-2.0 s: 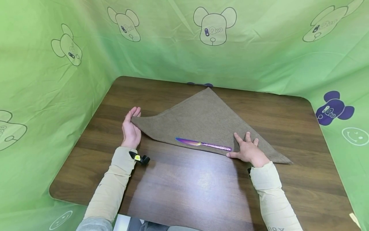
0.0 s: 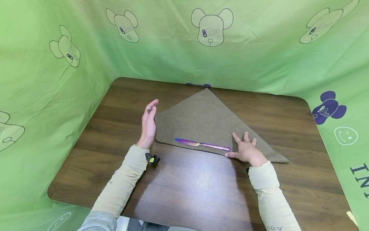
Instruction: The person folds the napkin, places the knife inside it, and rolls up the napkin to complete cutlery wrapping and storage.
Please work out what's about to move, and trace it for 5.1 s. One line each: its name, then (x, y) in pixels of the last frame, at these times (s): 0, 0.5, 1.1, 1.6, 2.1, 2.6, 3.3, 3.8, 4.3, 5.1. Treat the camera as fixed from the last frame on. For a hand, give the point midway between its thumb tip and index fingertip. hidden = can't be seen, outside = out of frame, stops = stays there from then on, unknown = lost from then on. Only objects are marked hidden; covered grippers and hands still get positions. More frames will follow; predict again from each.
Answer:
left hand: (158, 104) (164, 102) (172, 102) (181, 104) (193, 109) (202, 114) (210, 119) unknown

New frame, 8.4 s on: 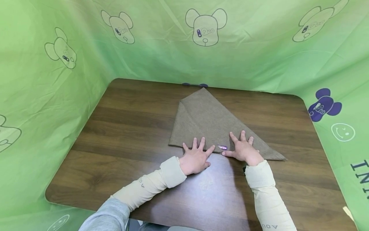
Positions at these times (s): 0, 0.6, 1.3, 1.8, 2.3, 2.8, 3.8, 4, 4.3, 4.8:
right hand: (231, 144) (231, 143) (242, 143) (292, 141) (306, 157) (293, 153) (281, 149) unknown

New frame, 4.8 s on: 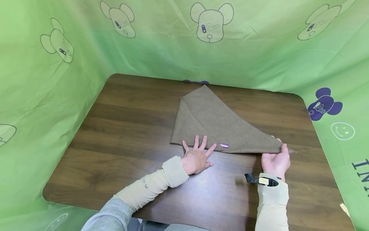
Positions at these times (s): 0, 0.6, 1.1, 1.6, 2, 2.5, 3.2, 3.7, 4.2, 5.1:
brown cloth napkin: (206, 119) (206, 119) (205, 119) (204, 119) (203, 119) stops
right hand: (289, 141) (287, 131) (276, 124) (260, 118) (248, 116) (234, 116) (221, 117) (218, 118) (212, 119) (188, 127)

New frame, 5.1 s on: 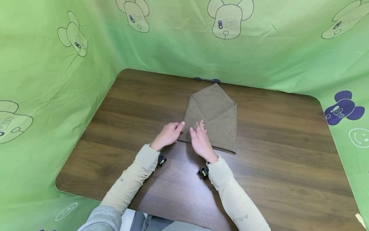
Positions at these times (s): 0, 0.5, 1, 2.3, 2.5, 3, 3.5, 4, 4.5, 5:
left hand: (187, 128) (189, 132) (186, 135) (184, 140) (183, 140) (184, 137) (195, 137) (198, 144) (195, 146) (192, 145)
right hand: (198, 125) (192, 129) (193, 132) (227, 137) stops

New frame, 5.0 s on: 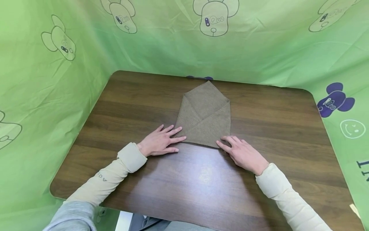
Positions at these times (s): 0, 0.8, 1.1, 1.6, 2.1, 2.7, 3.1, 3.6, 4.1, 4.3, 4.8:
left hand: (186, 144) (181, 139) (180, 139) (180, 136) (179, 133) (177, 134) stops
right hand: (228, 147) (230, 148) (232, 148) (233, 148) (235, 143) (235, 141) (235, 141) (234, 140) (234, 138) (235, 138) (230, 142)

